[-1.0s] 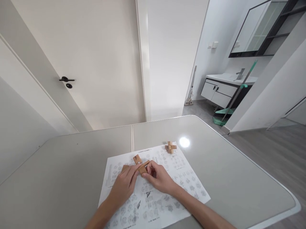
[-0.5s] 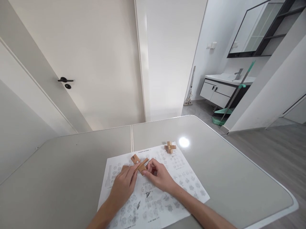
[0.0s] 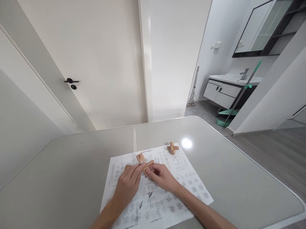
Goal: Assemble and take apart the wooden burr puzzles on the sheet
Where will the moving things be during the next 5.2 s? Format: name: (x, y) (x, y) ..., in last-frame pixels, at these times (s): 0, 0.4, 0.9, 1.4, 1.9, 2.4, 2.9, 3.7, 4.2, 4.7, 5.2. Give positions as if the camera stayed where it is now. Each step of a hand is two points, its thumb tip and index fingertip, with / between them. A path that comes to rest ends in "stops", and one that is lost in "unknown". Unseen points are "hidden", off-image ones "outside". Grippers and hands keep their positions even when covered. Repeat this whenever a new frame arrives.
flat wooden cross puzzle: (144, 165) (144, 165) (144, 165) (145, 166) (145, 164) (144, 164) (143, 168) (141, 173) stops
flat slotted wooden piece: (128, 168) (128, 168) (128, 168) (128, 168) (125, 175) (125, 175) (120, 164) (144, 169) stops
left hand: (139, 172)/(145, 165) (140, 173)/(146, 165) (140, 174)/(146, 166) (141, 174)/(146, 166) (128, 176)/(127, 169) (125, 179)/(120, 184) (118, 170)/(119, 176) (142, 177)/(140, 190) (145, 178)/(141, 191) (145, 180)/(142, 191) (146, 178)/(143, 189)
right hand: (146, 169)/(147, 178) (147, 169)/(147, 176) (147, 170)/(148, 178) (147, 169)/(148, 177) (148, 167)/(147, 174) (148, 168)/(148, 175) (146, 170)/(150, 178) (149, 177)/(151, 181) stops

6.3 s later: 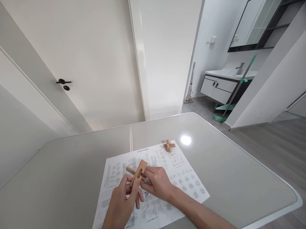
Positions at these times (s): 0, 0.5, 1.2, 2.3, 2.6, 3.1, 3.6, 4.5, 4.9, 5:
flat wooden cross puzzle: (136, 173) (135, 173) (136, 173) (136, 169) (146, 153) (154, 146) (157, 144) stops
left hand: (140, 178)/(137, 189) (137, 176)/(135, 187) (136, 178)/(133, 189) (133, 171)/(133, 180) (132, 160)/(133, 166) (122, 162)/(120, 167) (123, 164)/(122, 170) (104, 164)/(104, 169) (106, 164)/(106, 168) (107, 163)/(106, 168)
right hand: (145, 179)/(145, 182) (143, 177)/(145, 182) (143, 179)/(147, 182) (143, 175)/(149, 179) (149, 156)/(155, 164) (157, 147)/(158, 154) (159, 146)/(159, 151) (149, 155)/(153, 161) (146, 163)/(148, 167) (146, 167)/(146, 170)

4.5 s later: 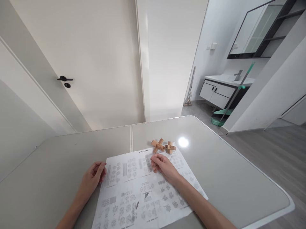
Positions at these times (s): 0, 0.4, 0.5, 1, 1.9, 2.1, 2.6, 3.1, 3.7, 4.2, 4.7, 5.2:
chunky light wooden burr puzzle: (170, 148) (170, 148) (170, 148) (170, 148) (170, 148) (170, 148) (170, 148) (170, 148) (170, 148) (170, 148) (169, 147) (173, 139)
left hand: (105, 163)/(105, 169) (108, 164)/(107, 168) (108, 163)/(107, 167) (110, 163)/(108, 166) (107, 161)/(106, 166) (108, 162)/(107, 166) (109, 165)/(107, 167) (108, 164)/(106, 167) (110, 163)/(108, 165) (110, 162)/(108, 165) (111, 164)/(109, 167) (111, 168)/(110, 168)
right hand: (151, 156)/(154, 163) (148, 164)/(149, 168) (147, 168)/(148, 171) (147, 175)/(146, 177) (146, 176)/(145, 180) (146, 177)/(145, 180) (146, 177)/(144, 182) (145, 177)/(147, 187) (147, 175)/(147, 182) (147, 175)/(145, 179) (167, 150)/(167, 143) (170, 145)/(170, 144)

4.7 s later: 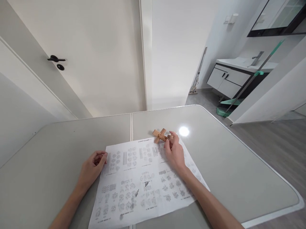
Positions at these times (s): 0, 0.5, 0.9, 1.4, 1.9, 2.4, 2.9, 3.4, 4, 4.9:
chunky light wooden burr puzzle: (171, 138) (176, 130) (143, 157) (138, 166) (137, 172) (135, 166) (137, 170) (138, 176) (140, 168) (140, 173)
left hand: (108, 154)/(106, 156) (108, 158)/(107, 157) (142, 170)/(139, 152) (145, 176)/(137, 158) (146, 187)/(137, 166) (144, 178)/(134, 158) (147, 184)/(140, 161) (146, 197)/(141, 173) (145, 183)/(141, 157) (144, 191)/(143, 163)
right hand: (168, 141)/(169, 134) (171, 137)/(172, 136) (145, 163)/(149, 163) (143, 165)/(143, 164) (140, 178)/(142, 184) (140, 172)/(140, 167) (141, 171)/(143, 177) (140, 186)/(143, 189) (140, 175)/(141, 174) (142, 176)/(145, 188)

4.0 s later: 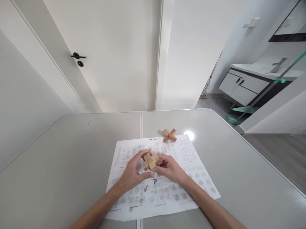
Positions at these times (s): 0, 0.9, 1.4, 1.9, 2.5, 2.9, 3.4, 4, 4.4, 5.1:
chunky light wooden burr puzzle: (151, 162) (151, 167) (148, 167) (149, 166) (151, 160) (144, 154) (140, 149) (148, 158) stops
notched light wooden bar: hidden hidden hidden hidden hidden hidden (137, 148) (146, 154) stops
left hand: (156, 176)/(153, 152) (155, 184)/(155, 157) (154, 179)/(151, 161) (156, 178)/(153, 160) (149, 158)/(154, 152) (141, 151)/(148, 151) (143, 150)/(144, 144) (152, 162)/(156, 155) (154, 163)/(152, 156) (152, 162)/(145, 162)
right hand: (151, 169)/(152, 168) (154, 169)/(155, 181) (150, 176)/(152, 180) (154, 173)/(158, 176) (147, 178)/(148, 158) (148, 171)/(151, 153) (151, 166)/(155, 154) (156, 155)/(154, 155) (156, 158)/(156, 156) (156, 160)/(155, 157)

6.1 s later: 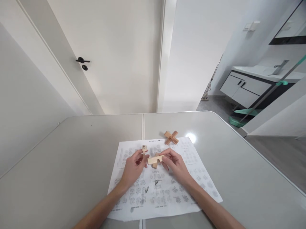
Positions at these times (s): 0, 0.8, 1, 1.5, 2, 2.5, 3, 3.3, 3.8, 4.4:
flat wooden cross puzzle: (171, 137) (171, 137) (171, 137) (171, 137) (171, 137) (171, 137) (170, 136) (169, 138) (150, 157) (151, 158)
chunky light wooden burr puzzle: (155, 160) (156, 161) (154, 163) (149, 162) (128, 147) (122, 146) stops
notched light wooden bar: (154, 165) (161, 161) (158, 163) (153, 161) (131, 145) (125, 144) stops
notched light wooden bar: (144, 151) (152, 162) (150, 163) (145, 163) (125, 150) (119, 149) stops
left hand: (148, 156)/(149, 154) (157, 168)/(153, 155) (159, 173)/(155, 154) (154, 168)/(152, 154) (133, 149)/(128, 142) (128, 146)/(120, 141) (142, 158)/(143, 154) (147, 164)/(149, 164) (151, 169)/(147, 146) (152, 170)/(152, 150)
right hand: (163, 156)/(161, 158) (162, 153)/(160, 154) (160, 156)/(156, 156) (160, 157)/(157, 155) (160, 158)/(157, 157) (160, 157)/(157, 157) (168, 148)/(171, 136) (170, 144)/(170, 140) (159, 158)/(157, 159) (158, 161)/(155, 158)

